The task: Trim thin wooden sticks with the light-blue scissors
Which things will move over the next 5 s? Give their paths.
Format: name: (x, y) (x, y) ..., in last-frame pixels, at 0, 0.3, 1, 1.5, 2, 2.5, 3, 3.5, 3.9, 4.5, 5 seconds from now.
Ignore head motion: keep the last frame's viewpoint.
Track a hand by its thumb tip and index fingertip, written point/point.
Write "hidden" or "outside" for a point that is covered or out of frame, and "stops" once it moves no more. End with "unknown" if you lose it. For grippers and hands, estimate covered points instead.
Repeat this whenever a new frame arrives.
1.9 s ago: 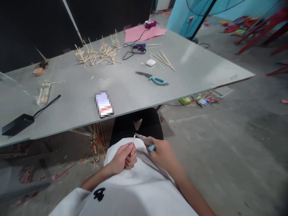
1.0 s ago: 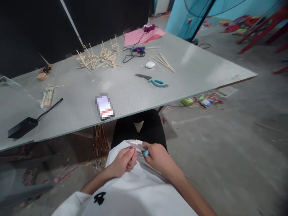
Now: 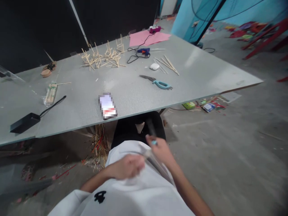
light-blue scissors: (153, 136) (170, 136) (127, 111) (115, 110) (102, 100) (103, 98) (102, 98) (103, 97) (101, 98) (104, 95) (109, 92)
thin wooden stick: (146, 155) (135, 142) (43, 59) (86, 75) (84, 80) (83, 82) (83, 81) (84, 82) (86, 81) (90, 85) (77, 84)
black smartphone: (108, 106) (108, 106) (108, 106) (108, 106) (95, 98) (94, 99) (93, 99) (92, 99) (92, 99) (93, 101) (79, 101)
left hand: (144, 160)/(139, 170) (136, 146)/(133, 154) (56, 67)/(69, 76) (88, 79)/(92, 83) (86, 84)/(90, 86) (85, 85)/(89, 87) (86, 85)/(89, 87) (85, 85)/(88, 87) (86, 84)/(88, 87) (97, 92)/(88, 89) (85, 94)/(78, 90)
right hand: (152, 138)/(154, 145) (159, 133)/(166, 143) (122, 116)/(122, 114) (113, 116)/(115, 111) (101, 105)/(103, 102) (98, 105)/(103, 102) (97, 103)/(103, 102) (98, 105)/(102, 102) (98, 104)/(103, 103) (98, 96)/(103, 99) (103, 88)/(107, 91)

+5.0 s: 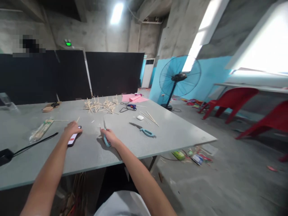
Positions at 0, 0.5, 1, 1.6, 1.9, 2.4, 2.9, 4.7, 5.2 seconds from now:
light-blue scissors: (105, 133) (129, 119) (125, 121) (123, 123) (130, 119) (124, 124) stops
thin wooden stick: (78, 121) (97, 121) (119, 121) (118, 121) (125, 128) (119, 122) (116, 121) hidden hidden
right hand: (100, 129)/(103, 132) (122, 119)/(123, 118) (125, 122)/(125, 121) (122, 125)/(124, 126) (129, 121)/(128, 122) (126, 126)/(125, 126) stops

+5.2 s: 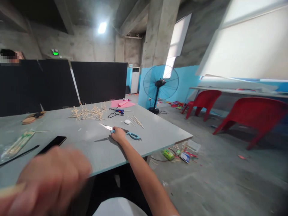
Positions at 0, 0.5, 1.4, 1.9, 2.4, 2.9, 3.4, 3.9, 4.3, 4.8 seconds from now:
light-blue scissors: (112, 130) (112, 131) (110, 134) (120, 125) (109, 136) (112, 131) (110, 136) (109, 134) (114, 129) (109, 136)
thin wooden stick: hidden (79, 141) (102, 135) (108, 143) (105, 139) (106, 140) (107, 140) (106, 139) (107, 140) (106, 137)
right hand: (111, 133)/(113, 132) (112, 134)/(112, 133) (111, 138)/(111, 137) (117, 127)/(119, 129) (110, 139)/(111, 137) (112, 132)/(113, 132) (111, 137)/(112, 136) (112, 136)/(112, 134) (115, 133)/(117, 133) (111, 139)/(111, 137)

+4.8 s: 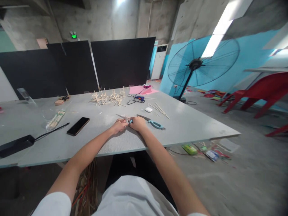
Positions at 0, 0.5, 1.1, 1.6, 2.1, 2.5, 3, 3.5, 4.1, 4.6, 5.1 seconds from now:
light-blue scissors: (129, 120) (146, 107) (129, 120) (134, 114) (151, 145) (164, 165) (162, 202) (163, 209) (159, 207) (183, 194) outside
thin wooden stick: (126, 121) (127, 121) (127, 122) (129, 125) (134, 141) (144, 163) (141, 187) (143, 191) (145, 194) (147, 199) (147, 197)
left hand: (129, 126)/(122, 124) (129, 127)/(122, 124) (129, 126)/(122, 124) (129, 126)/(123, 124) (155, 166)/(133, 159) (148, 163)/(142, 182) (149, 194)/(140, 214) unknown
right hand: (131, 123)/(131, 122) (137, 111)/(139, 114) (131, 123)/(132, 122) (133, 114)/(134, 115) (152, 143)/(156, 145) (163, 157)/(170, 161) (167, 194)/(173, 210) outside/(168, 206) outside (184, 202)/(190, 200) outside

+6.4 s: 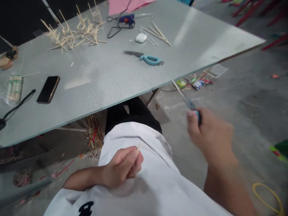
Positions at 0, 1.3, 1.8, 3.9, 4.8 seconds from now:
light-blue scissors: (191, 106) (159, 131) (157, 120) (162, 113) (160, 120)
thin wooden stick: (138, 147) (137, 135) (142, 142) hidden (145, 134)
left hand: (137, 150)/(136, 167) (135, 135)/(137, 150) (138, 142)/(136, 156) (141, 146)/(145, 156) (144, 138)/(152, 144)
right hand: (184, 113)/(190, 116) (160, 140)/(161, 134) (161, 123)/(168, 122) (163, 112)/(172, 117) (161, 121)/(168, 119)

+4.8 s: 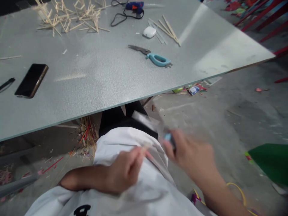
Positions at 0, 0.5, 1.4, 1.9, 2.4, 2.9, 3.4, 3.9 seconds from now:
light-blue scissors: (162, 132) (165, 150) (164, 149) (183, 120) (165, 149) (175, 143) (166, 151) (164, 143)
thin wooden stick: (145, 148) (142, 144) (139, 142) (150, 152) (143, 143) (147, 150) (146, 148) (142, 145)
left hand: (145, 155)/(151, 160) (140, 148)/(145, 160) (138, 148)/(143, 160) (148, 158)/(155, 169) (139, 149)/(146, 161) (145, 154)/(150, 156) (143, 153)/(151, 163) (138, 150)/(150, 165)
right hand: (164, 134)/(170, 131) (166, 158)/(168, 149) (162, 157)/(164, 148) (178, 125)/(183, 124) (162, 159)/(169, 153) (177, 154)/(178, 147) (162, 163)/(169, 155) (165, 150)/(168, 143)

